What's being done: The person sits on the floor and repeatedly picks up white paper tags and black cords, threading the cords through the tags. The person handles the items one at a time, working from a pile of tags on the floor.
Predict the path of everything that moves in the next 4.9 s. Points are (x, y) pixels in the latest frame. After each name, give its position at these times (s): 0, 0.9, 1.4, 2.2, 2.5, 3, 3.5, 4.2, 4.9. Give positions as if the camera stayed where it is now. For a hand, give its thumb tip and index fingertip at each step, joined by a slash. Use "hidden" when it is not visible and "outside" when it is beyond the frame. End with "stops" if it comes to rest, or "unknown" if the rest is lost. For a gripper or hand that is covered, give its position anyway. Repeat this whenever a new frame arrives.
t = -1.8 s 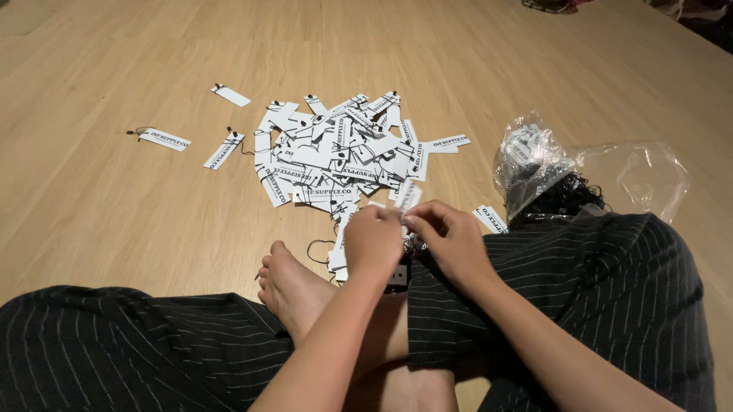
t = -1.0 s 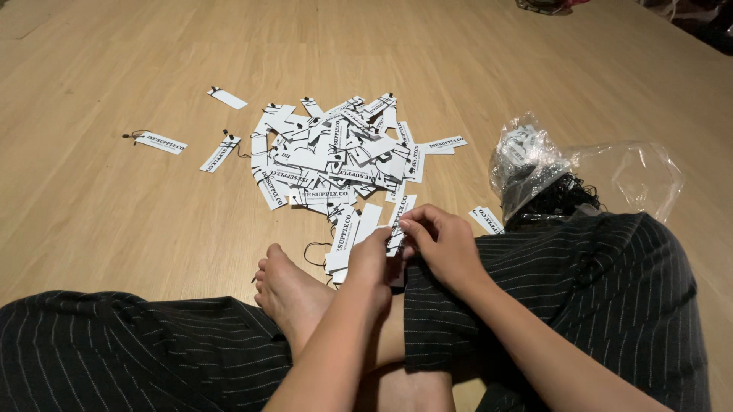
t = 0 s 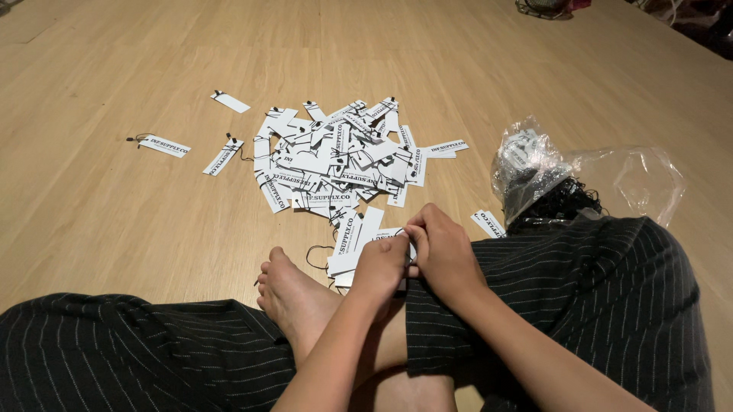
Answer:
white paper tag: (392, 237) (412, 245) (400, 235) hidden hidden hidden hidden hidden hidden
white paper tag: hidden hidden hidden hidden (379, 246) (371, 250) (346, 228) (389, 245) (379, 238)
left hand: (405, 240)/(417, 260) (404, 241)/(410, 247) (394, 228)/(385, 234) (379, 264)/(334, 239) (365, 244)/(356, 255) (383, 247)/(364, 254) (359, 230)/(353, 240) (395, 264)/(386, 259) (396, 253)/(393, 242)
right hand: (409, 225)/(411, 229) (406, 226)/(408, 226) (404, 226)/(401, 228) (412, 229)/(402, 228) (407, 234)/(399, 227) (398, 256)/(394, 252) (383, 279)/(383, 270) (403, 266)/(403, 269) (397, 232)/(387, 223)

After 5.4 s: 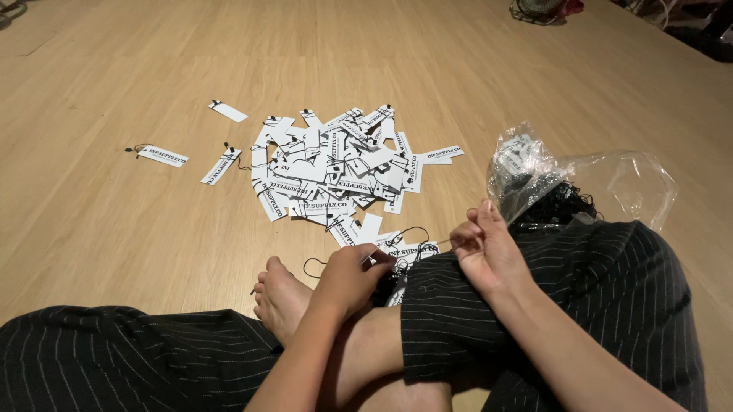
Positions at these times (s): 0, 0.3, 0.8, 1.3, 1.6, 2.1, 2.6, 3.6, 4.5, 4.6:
white paper tag: (376, 259) (385, 251) (384, 239) (387, 241) (379, 236) (385, 243) (384, 239) (388, 238) (386, 251) (389, 251)
black cord: (431, 244) (445, 247) (404, 233) (403, 234) (395, 235) (399, 237) (404, 231) (415, 230) (408, 232) (411, 236)
left hand: (392, 266)/(392, 262) (383, 272)/(388, 267) (415, 256)/(411, 246) (413, 248)/(409, 248) (411, 253)/(404, 251) (392, 243)/(394, 246) (377, 235)/(388, 235) (386, 238)/(386, 234) (377, 247)/(401, 229) (381, 247)/(405, 227)
right hand: (484, 203)/(485, 208) (508, 203)/(513, 198) (397, 239)/(411, 236) (407, 232)/(409, 227) (399, 236)/(397, 226) (394, 245)/(397, 227) (413, 217)/(398, 221) (399, 243)/(398, 264) (397, 242)/(404, 243) (396, 240)/(398, 228)

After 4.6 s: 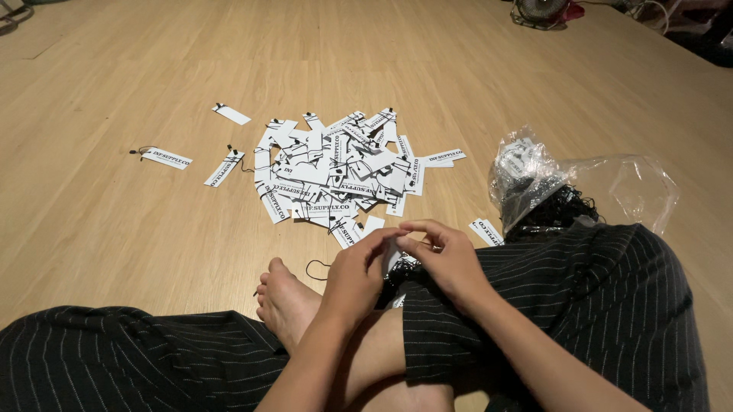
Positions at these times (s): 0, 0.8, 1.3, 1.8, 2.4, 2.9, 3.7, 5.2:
left hand: (382, 248)/(406, 229) (391, 245)/(406, 224) (387, 249)/(395, 240) (394, 247)/(402, 233) (386, 242)/(393, 238) (390, 248)/(399, 240) (390, 252)/(401, 231) (363, 210)/(364, 207)
right hand: (397, 241)/(400, 230) (397, 243)/(399, 240) (398, 244)/(397, 247) (398, 244)/(399, 240) (395, 248)/(390, 254) (403, 249)/(403, 257) (405, 237)/(404, 232) (415, 238)/(410, 244)

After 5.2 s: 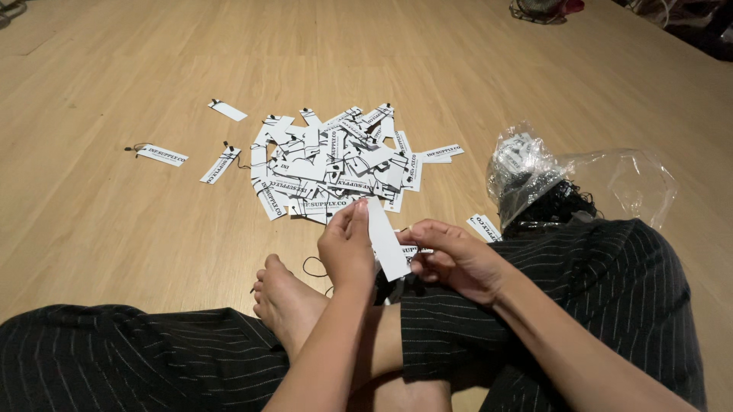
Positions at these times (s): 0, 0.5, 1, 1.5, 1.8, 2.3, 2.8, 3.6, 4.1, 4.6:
white paper tag: (386, 238) (446, 166) stops
white paper tag: hidden hidden (372, 239) (370, 237) (355, 226) (371, 237) (390, 241) (392, 243) (364, 248) (385, 235)
black cord: (403, 231) (394, 234) (395, 234) (397, 234) (408, 227) (399, 234) (411, 227) (403, 230) (408, 216) (402, 237)
left hand: (360, 206)/(362, 202) (369, 264)/(348, 236) (372, 236)/(363, 216) (370, 229)/(362, 233) (349, 223)/(345, 226) (373, 251)/(369, 226) (387, 247)/(402, 231) (392, 247)/(406, 225) (363, 225)/(369, 211) (396, 239)/(387, 235)
right hand: (413, 233)/(408, 240) (404, 224)/(402, 229) (403, 229)/(402, 232) (405, 229)/(401, 234) (383, 245)/(379, 247) (415, 231)/(405, 241) (399, 246)/(399, 255) (403, 232)/(406, 228) (473, 209)/(470, 211) (399, 245)/(403, 241)

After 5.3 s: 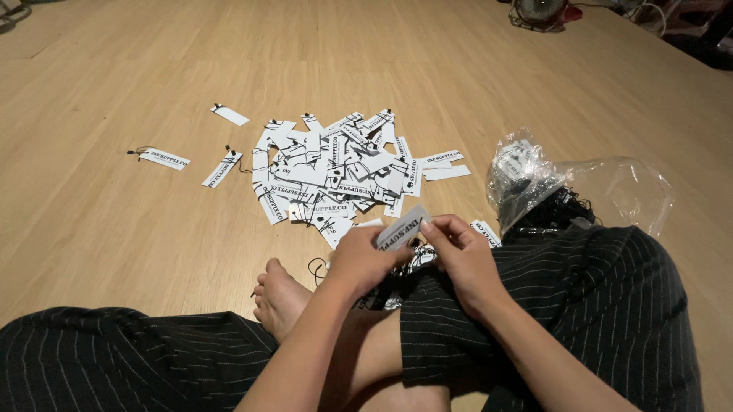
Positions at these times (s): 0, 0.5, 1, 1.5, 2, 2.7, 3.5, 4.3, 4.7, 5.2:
white paper tag: (402, 229) (398, 233) (395, 239) (400, 234) (388, 219) (395, 234) (398, 228) (388, 247) (407, 270) (429, 216)
black cord: (416, 239) (419, 237) (411, 244) (420, 239) (404, 233) (414, 236) (412, 237) (412, 231) (423, 233) (400, 232)
left hand: (413, 254)/(396, 235) (411, 257)/(370, 216) (412, 250)/(401, 249) (421, 248)/(414, 254) (394, 224)/(385, 231) (417, 252)/(409, 249) (403, 239)/(394, 243) (399, 243)/(402, 242) (416, 246)/(419, 242) (390, 217)/(391, 216)
right hand: (420, 224)/(418, 229) (425, 225)/(421, 223) (408, 230)/(408, 227) (423, 223)/(417, 224) (410, 234)/(413, 232) (415, 243)/(417, 246) (421, 237)/(422, 238) (426, 232)/(428, 234) (435, 221)/(435, 221) (421, 226)/(418, 233)

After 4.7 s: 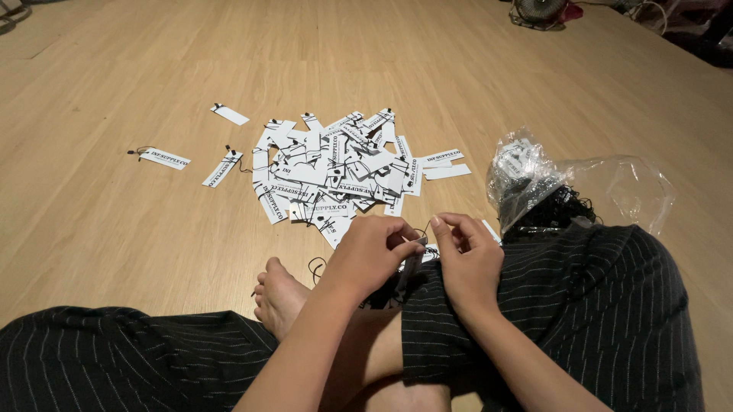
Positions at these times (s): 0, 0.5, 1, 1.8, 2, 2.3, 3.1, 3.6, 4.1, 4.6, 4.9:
white paper tag: (408, 269) (429, 215) (397, 273) (394, 274) (411, 218) (430, 219) (426, 228) (399, 235) (406, 232) (407, 224) (421, 223)
black cord: (424, 232) (400, 231) (393, 241) (395, 239) (414, 228) (404, 240) (406, 236) (410, 233) (405, 243) (395, 248) (401, 241)
left hand: (416, 245)/(419, 241) (391, 216)/(391, 215) (365, 242)/(360, 242) (376, 234)/(377, 238) (400, 216)/(400, 222) (407, 248)/(392, 237) (408, 257)/(419, 269) (390, 256)/(401, 263) (404, 251)/(414, 251) (395, 254)/(402, 252) (400, 251)/(409, 254)
right hand: (436, 220)/(436, 220) (421, 225)/(419, 232) (402, 236)/(402, 238) (408, 234)/(410, 235) (417, 234)/(419, 237) (416, 233)/(419, 236) (405, 241)/(408, 243) (397, 256)/(391, 252) (410, 253)/(405, 250) (403, 251)/(403, 254) (404, 245)/(406, 249)

